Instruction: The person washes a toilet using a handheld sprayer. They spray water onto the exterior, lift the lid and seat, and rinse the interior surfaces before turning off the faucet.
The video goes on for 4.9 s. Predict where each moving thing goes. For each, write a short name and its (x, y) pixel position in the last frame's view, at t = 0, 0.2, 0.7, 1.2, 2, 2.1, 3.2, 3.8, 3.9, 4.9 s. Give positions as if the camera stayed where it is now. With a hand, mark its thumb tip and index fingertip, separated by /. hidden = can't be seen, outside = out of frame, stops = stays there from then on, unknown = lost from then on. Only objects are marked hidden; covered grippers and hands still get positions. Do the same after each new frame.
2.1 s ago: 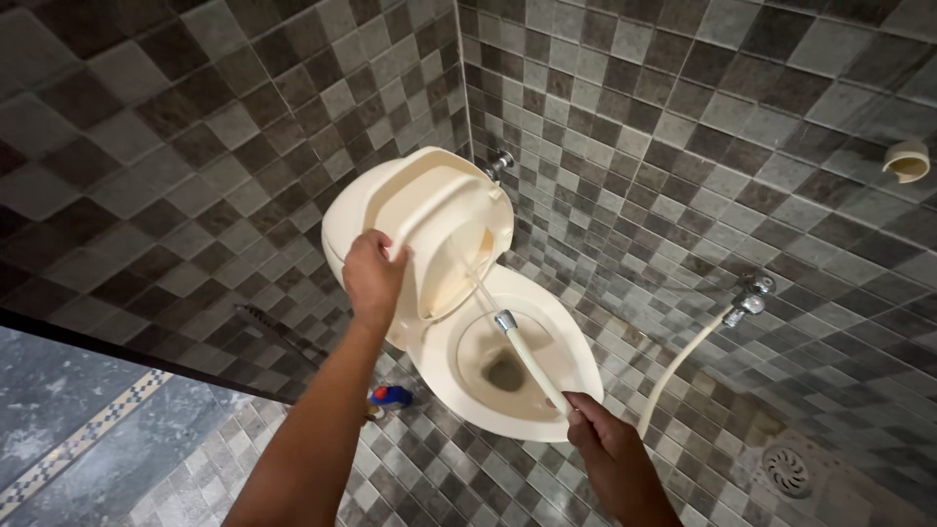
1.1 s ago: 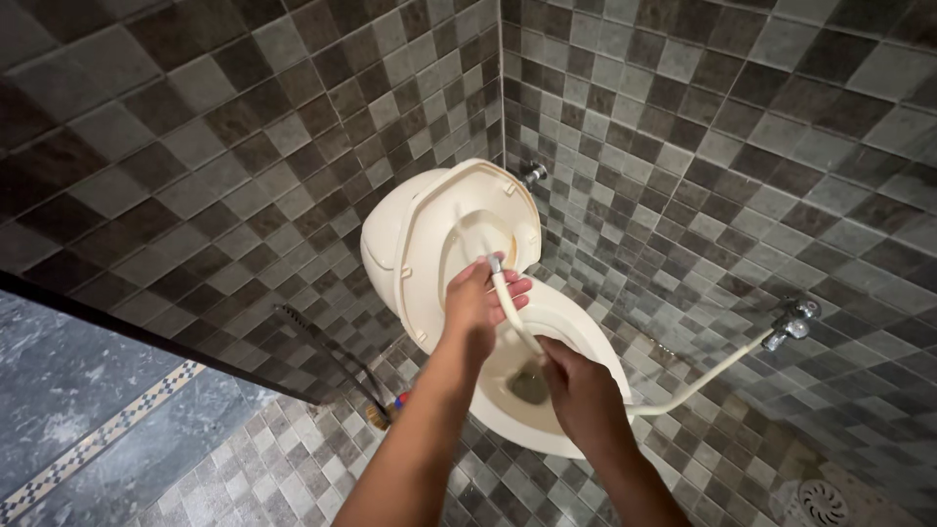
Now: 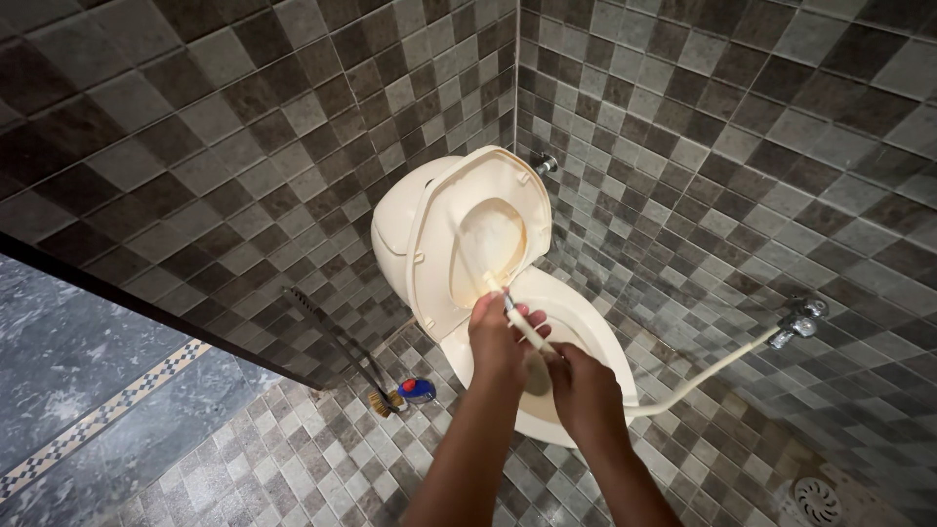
handheld sprayer with white hose: (508, 303) (492, 328) (510, 319) (545, 287) (534, 295) (532, 296) (499, 362) (505, 362) (515, 356) (530, 313)
left hand: (499, 294)/(507, 292) (484, 323)/(492, 325) (504, 313)/(508, 311) (537, 279)/(545, 276) (531, 290)/(539, 286) (529, 291)/(536, 287) (494, 354)/(504, 353) (512, 371)/(517, 358) (521, 368)/(527, 352) (537, 322)/(538, 305)
right hand: (550, 355)/(547, 350) (542, 375)/(541, 374) (545, 375)/(544, 374) (561, 347)/(560, 354) (555, 355)/(552, 360) (553, 356)/(550, 358) (540, 409)/(543, 406) (547, 413)/(548, 410) (548, 410)/(551, 410) (553, 372)/(558, 375)

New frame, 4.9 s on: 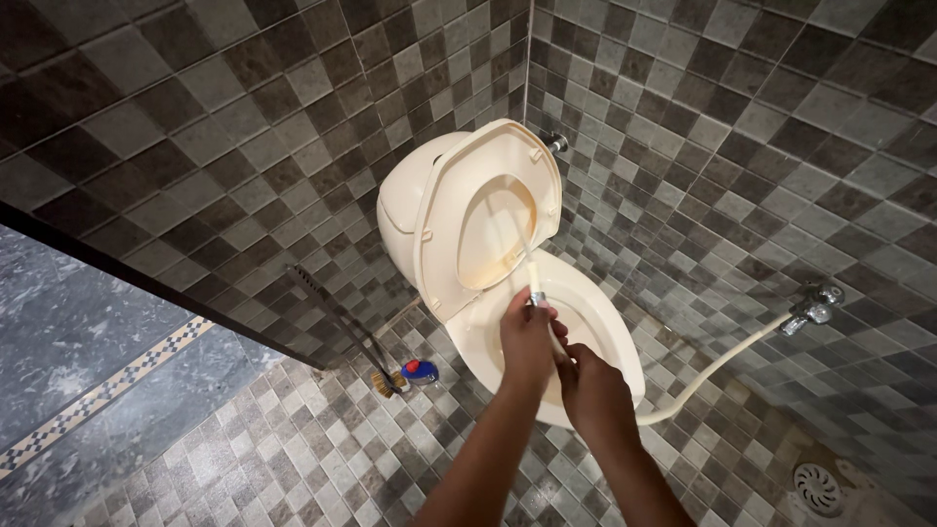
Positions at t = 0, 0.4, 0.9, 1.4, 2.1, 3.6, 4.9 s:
handheld sprayer with white hose: (537, 297) (554, 287) (570, 279) (563, 297) (585, 351) (548, 388) (556, 442)
left hand: (544, 306)/(546, 289) (561, 294)/(564, 285) (574, 282)/(579, 280) (571, 304)/(577, 294) (587, 360)/(587, 346) (558, 394)/(561, 390) (563, 451)/(567, 444)
right hand: (560, 357)/(565, 360) (569, 348)/(575, 354) (580, 332)/(577, 342) (574, 350)/(572, 365) (591, 402)/(591, 418) (579, 436)/(584, 452) (580, 488)/(586, 493)

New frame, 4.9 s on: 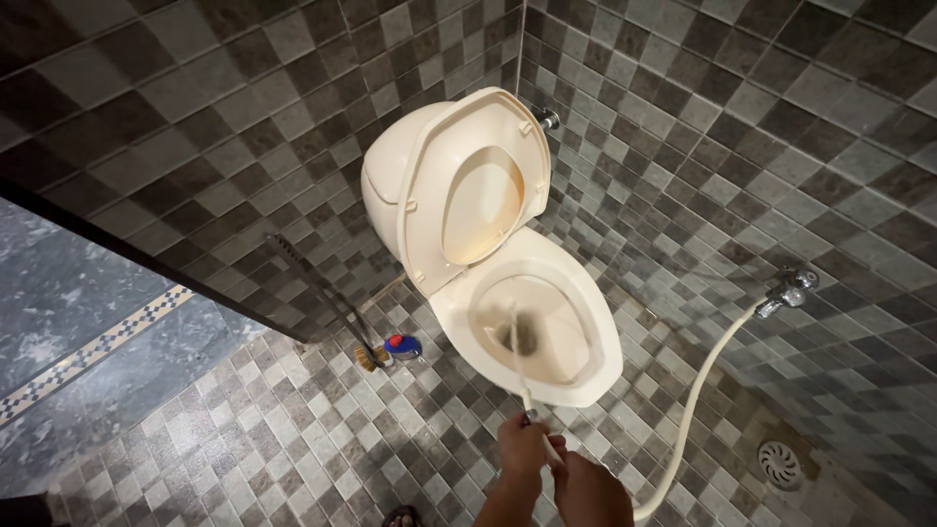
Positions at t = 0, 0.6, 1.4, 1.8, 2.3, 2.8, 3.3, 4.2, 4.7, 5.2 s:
handheld sprayer with white hose: (531, 417) (482, 279) (509, 278) (529, 280) (503, 254) (500, 269) (496, 309) (494, 270) (511, 275) (524, 290)
left hand: (538, 425)/(543, 419) (496, 286)/(497, 273) (519, 280)/(520, 268) (531, 285)/(535, 281) (511, 260)/(505, 237) (510, 276)/(504, 255) (507, 308)/(512, 306) (508, 276)/(497, 253) (522, 282)/(512, 260) (532, 303)/(530, 281)
right hand: (554, 461)/(559, 466) (525, 340)/(526, 348) (536, 326)/(536, 336) (536, 327)/(534, 337) (528, 313)/(528, 314) (529, 321)/(530, 321) (528, 349)/(530, 360) (531, 319)/(535, 322) (541, 330)/(544, 334) (540, 343)/(543, 343)

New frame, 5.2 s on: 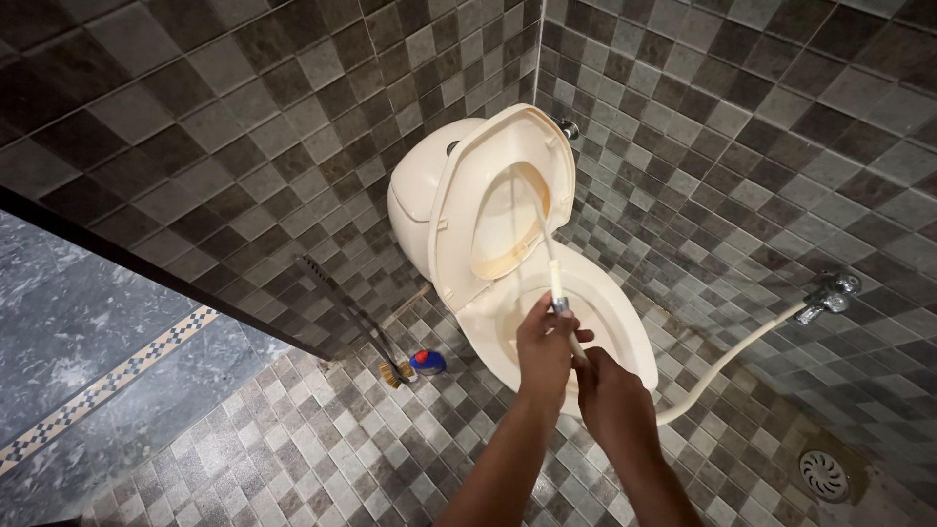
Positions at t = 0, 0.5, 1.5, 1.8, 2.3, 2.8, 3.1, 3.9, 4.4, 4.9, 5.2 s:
handheld sprayer with white hose: (561, 305) (562, 297) (524, 346) (552, 302) (565, 328) (554, 318) (553, 318) (552, 311) (540, 324) (542, 358) (551, 366)
left hand: (570, 318)/(565, 296) (565, 299)/(572, 296) (521, 339)/(530, 337) (547, 292)/(556, 295) (562, 312)/(568, 318) (550, 309)/(558, 315) (550, 311)/(558, 316) (547, 297)/(555, 300) (535, 309)/(543, 313) (536, 346)/(546, 348) (546, 355)/(554, 359)
right hand: (580, 358)/(582, 358) (582, 346)/(583, 354) (556, 372)/(559, 380) (571, 339)/(571, 337) (577, 356)/(574, 364) (570, 358)/(568, 362) (566, 358)/(566, 365) (564, 345)/(564, 337) (557, 363)/(555, 343) (556, 386)/(556, 388) (557, 398)/(556, 409)

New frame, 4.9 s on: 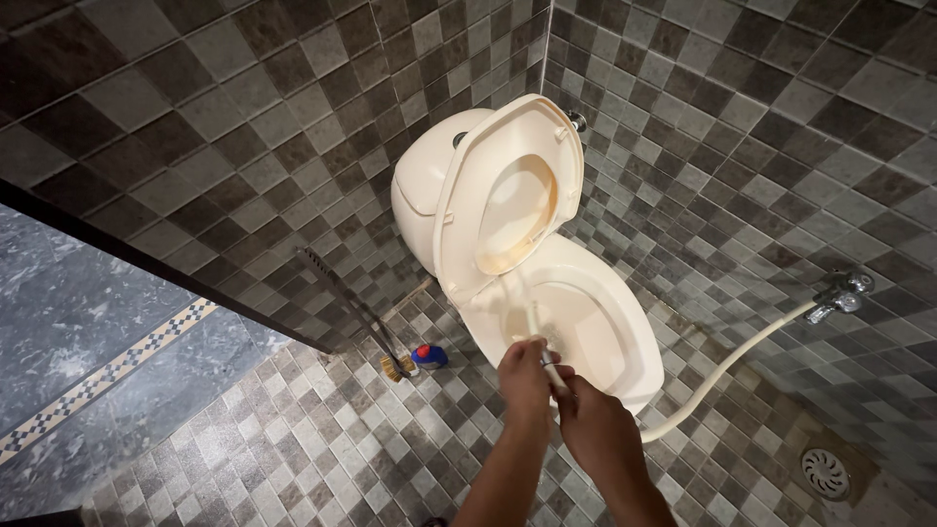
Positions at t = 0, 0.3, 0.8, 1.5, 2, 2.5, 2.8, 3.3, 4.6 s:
handheld sprayer with white hose: (545, 356) (554, 364) (540, 402) (571, 397) (572, 406) (537, 381) (547, 345) (544, 327) (554, 378)
left hand: (538, 343)/(548, 346) (548, 353)/(556, 358) (535, 393)/(545, 398) (566, 387)/(574, 391) (570, 393)/(573, 402) (535, 369)/(540, 373) (544, 333)/(549, 338) (538, 312)/(545, 311) (550, 366)/(557, 374)
right hand: (559, 385)/(558, 387) (560, 397)/(558, 408) (556, 423)/(559, 441) (581, 425)/(584, 443) (574, 425)/(574, 456) (558, 409)/(558, 407) (559, 385)/(558, 378) (560, 360)/(562, 356) (565, 400)/(566, 424)

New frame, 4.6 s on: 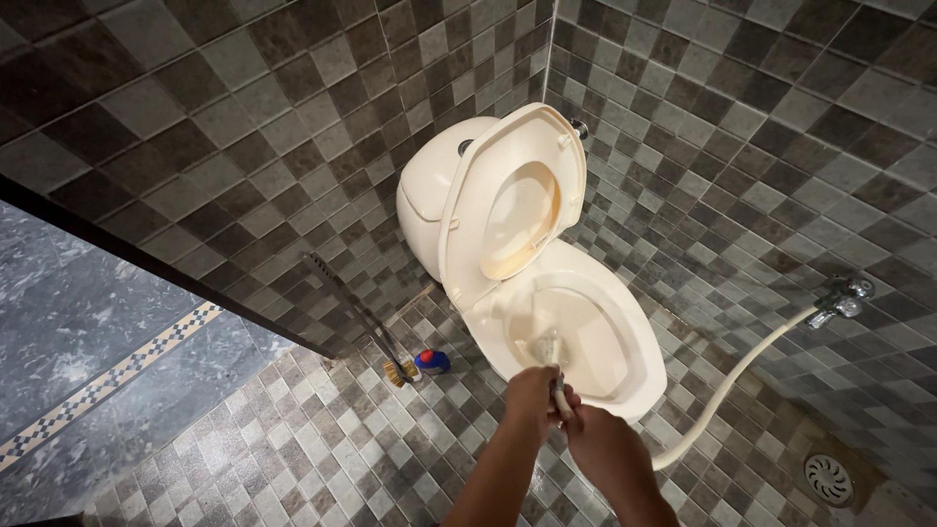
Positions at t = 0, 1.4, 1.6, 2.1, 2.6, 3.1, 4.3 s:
handheld sprayer with white hose: (556, 382) (572, 375) (580, 389) (560, 398) (581, 432) (600, 401) (559, 364)
left hand: (552, 370)/(560, 378) (567, 361)/(571, 369) (584, 370)/(587, 379) (549, 378)/(559, 391) (581, 422)/(580, 432) (595, 383)/(602, 397) (547, 348)/(564, 349)
right hand: (567, 404)/(568, 429) (583, 404)/(579, 421) (587, 406)/(582, 432) (579, 414)/(584, 433) (594, 437)/(607, 463) (616, 429)/(615, 448) (584, 427)/(588, 431)

